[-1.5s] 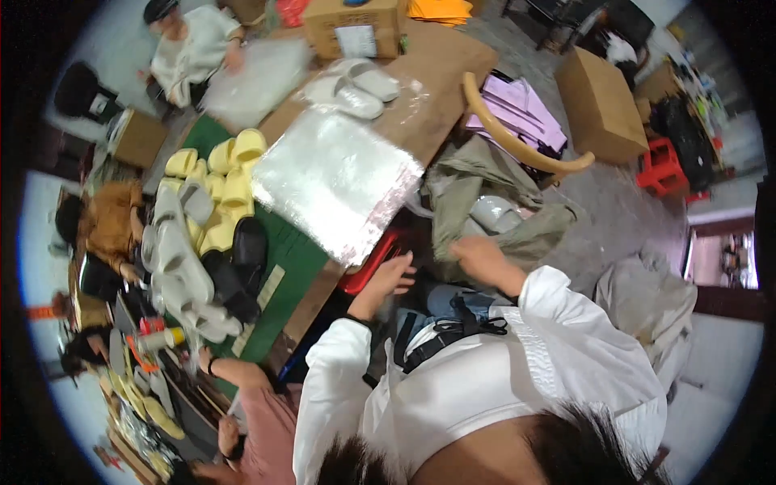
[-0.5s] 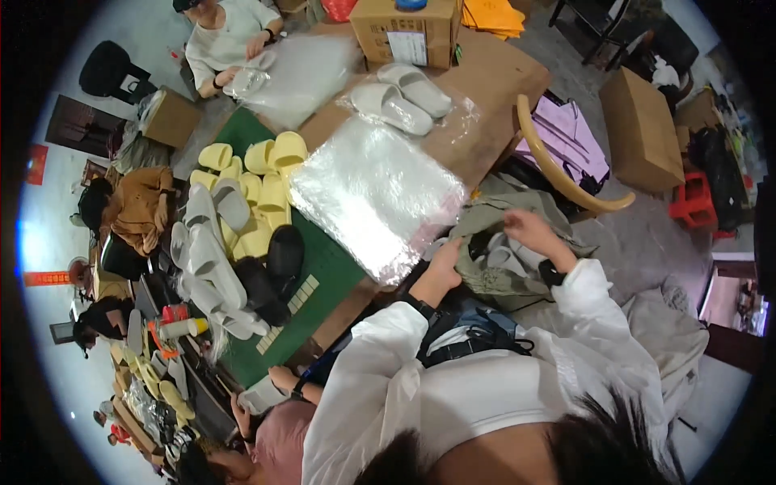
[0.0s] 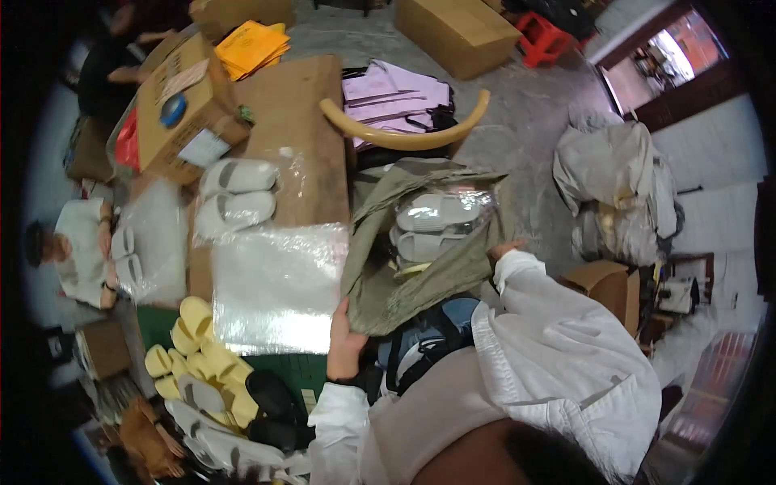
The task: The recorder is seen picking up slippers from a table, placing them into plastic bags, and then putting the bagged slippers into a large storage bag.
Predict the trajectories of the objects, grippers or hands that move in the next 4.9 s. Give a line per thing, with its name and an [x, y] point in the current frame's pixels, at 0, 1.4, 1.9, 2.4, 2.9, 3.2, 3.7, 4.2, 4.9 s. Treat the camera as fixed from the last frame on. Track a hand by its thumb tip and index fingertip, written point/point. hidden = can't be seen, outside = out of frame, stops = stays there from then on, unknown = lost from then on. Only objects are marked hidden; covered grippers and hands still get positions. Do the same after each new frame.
green woven storage sack: [424, 249] [438, 204] [403, 166] [404, 191] [417, 189] [420, 186] [410, 161] [408, 147] [402, 165]
left hand: [347, 295]/[362, 287] [333, 312]/[335, 311] [300, 288]/[298, 285] [317, 270]/[287, 260] [362, 174]/[341, 161] [360, 174]/[350, 175] [313, 131]/[309, 124] [325, 124]/[323, 113] [314, 123]/[313, 128]
right hand: [493, 253]/[503, 248] [500, 169]/[494, 165] [443, 77]/[445, 75] [438, 110]/[447, 104] [468, 111]/[486, 105] [467, 126]/[475, 127] [473, 103]/[480, 102] [460, 112]/[468, 104] [457, 110]/[468, 107]

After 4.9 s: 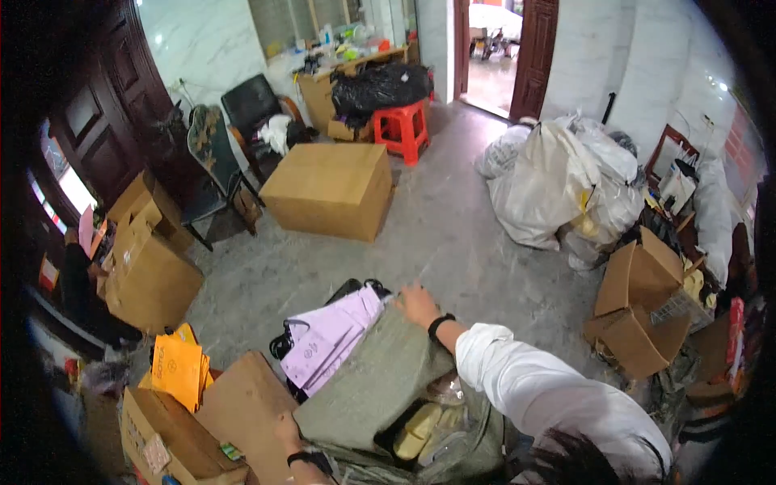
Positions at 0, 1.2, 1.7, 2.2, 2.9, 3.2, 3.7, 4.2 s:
green woven storage sack: [394, 406] [417, 417] [408, 404] [387, 422] stops
left hand: [287, 411]/[290, 412] [467, 472]/[460, 469] outside outside outside outside outside outside
right hand: [396, 303]/[403, 289] [496, 436]/[477, 425] [478, 414]/[469, 407] outside outside outside outside [359, 479]/[349, 480]

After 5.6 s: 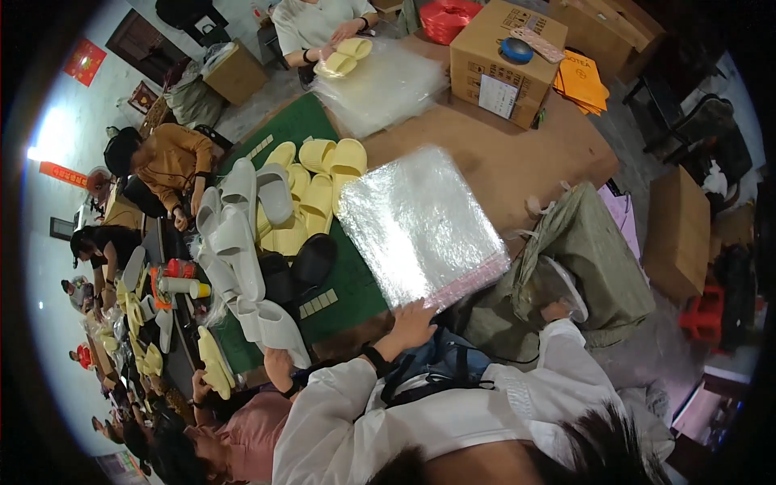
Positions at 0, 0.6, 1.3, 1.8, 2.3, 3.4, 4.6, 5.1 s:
green woven storage sack: [570, 279] [574, 288] [574, 276] [570, 226] stops
pair of light grey slippers: [269, 327] [269, 327] [269, 327] [269, 327] [273, 323] [267, 171] [319, 118] [319, 118]
pair of yellow slippers: hidden hidden hidden hidden hidden [222, 238] [217, 195] [293, 140]
yellow slipper: hidden hidden hidden hidden hidden hidden [283, 222] [258, 214]
left hand: [432, 328]/[434, 304] [411, 329]/[415, 310] [422, 307]/[423, 288] [367, 282]/[340, 267] [268, 332]/[266, 329] [249, 178]/[246, 175] [204, 204]/[200, 190] [236, 159]/[242, 149]
right hand: [545, 307]/[550, 310] [500, 320]/[507, 317] [508, 316]/[518, 311] [435, 254]/[430, 240] [284, 277]/[265, 247] [308, 116]/[298, 95] [283, 221]/[271, 215] [297, 209]/[288, 197]

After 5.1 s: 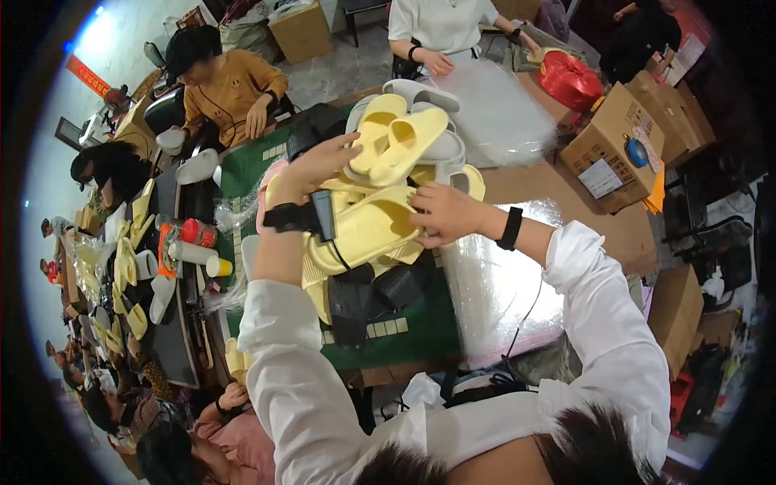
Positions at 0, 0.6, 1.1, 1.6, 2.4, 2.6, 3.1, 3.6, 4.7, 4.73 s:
pair of black slippers: [373, 297] [373, 297] [373, 297] [381, 295] [406, 159] [410, 157] [552, 246] [520, 279] [520, 271] [521, 270]
pair of yellow slippers: [394, 139] [362, 121] stops
yellow slipper: [367, 228] [332, 67] [381, 169] [381, 169] hidden hidden hidden hidden hidden hidden
grey slipper: [443, 179] [401, 138] [426, 168] stops
yellow slipper: [318, 285] [318, 285] [315, 272] [322, 280] [404, 250] [399, 256] stops
pair of grey slippers: [266, 286] [266, 286] [266, 286] [274, 280] [327, 251] [330, 254] [351, 268] stops
left hand: [356, 147]/[355, 134] [324, 298]/[295, 277] [324, 295]/[295, 278] [310, 294]/[302, 280] [390, 254]/[375, 230] [389, 265]/[367, 242] [513, 294]/[500, 268] [488, 299]/[472, 285] [499, 342]/[502, 328] [498, 343]/[501, 328]
right hand: [420, 238]/[416, 222] [351, 95]/[366, 74] [367, 291]/[341, 254] [380, 288]/[350, 297] [389, 145]/[374, 142] [405, 142]/[392, 136] [560, 225]/[555, 209] [535, 277]/[528, 269] [515, 284]/[514, 279] [518, 283]/[517, 278]

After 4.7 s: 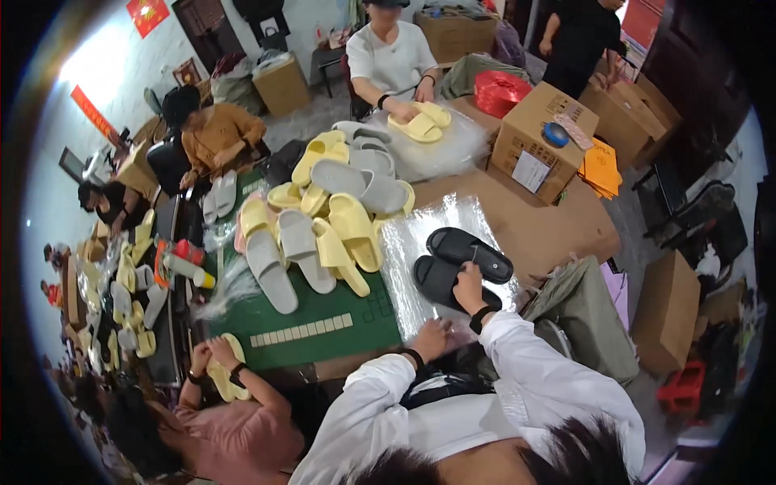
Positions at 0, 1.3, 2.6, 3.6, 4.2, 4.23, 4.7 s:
pair of black slippers: [462, 269] [500, 343] [497, 318] [464, 291] [463, 293] [464, 295] [468, 297]
clear plastic bag: [446, 270] [455, 264] [477, 268] [511, 271] [502, 270] [503, 272] [506, 279]
left hand: [450, 342]/[453, 329] [449, 318]/[451, 310] [451, 299]/[454, 293] [473, 322]/[480, 304] [470, 330]/[481, 314] [470, 329]/[481, 313] [478, 340]/[491, 329]
right hand: [460, 281]/[459, 277] [510, 347]/[504, 339] [494, 328]/[498, 328] [445, 297]/[451, 292] [448, 309]/[457, 298] [444, 319]/[453, 307] [444, 312]/[456, 299]

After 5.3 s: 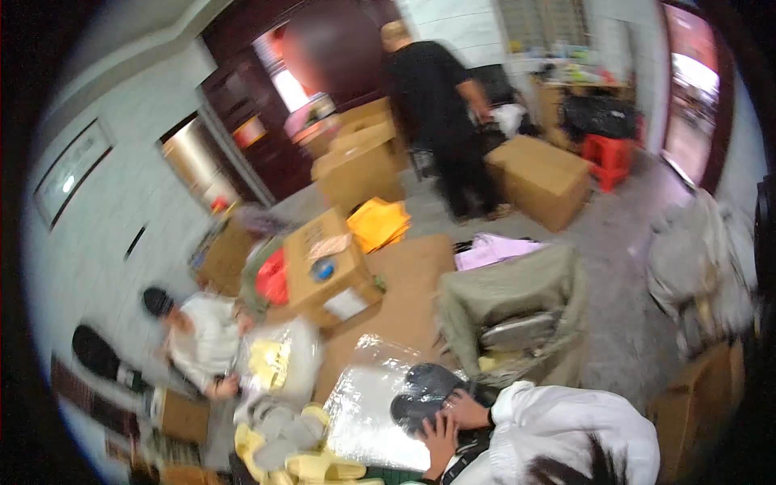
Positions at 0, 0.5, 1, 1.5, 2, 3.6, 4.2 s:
pair of black slippers: [427, 398] [419, 403] [416, 409] [423, 403] [417, 407] [402, 413] [396, 413]
clear plastic bag: [394, 388] [392, 401] [391, 401] [404, 402] [405, 408] stops
left hand: [457, 427]/[451, 413] [460, 428]/[449, 412] [426, 439]/[399, 436] [432, 443]/[421, 429] [424, 441]/[401, 435] [455, 446]/[455, 448] [450, 443]/[451, 445]
right hand: [449, 423]/[444, 413] [437, 422]/[428, 412] [436, 420]/[432, 410] [439, 414]/[435, 398] [432, 415]/[428, 402] [453, 409]/[451, 404] [457, 412]/[447, 405]

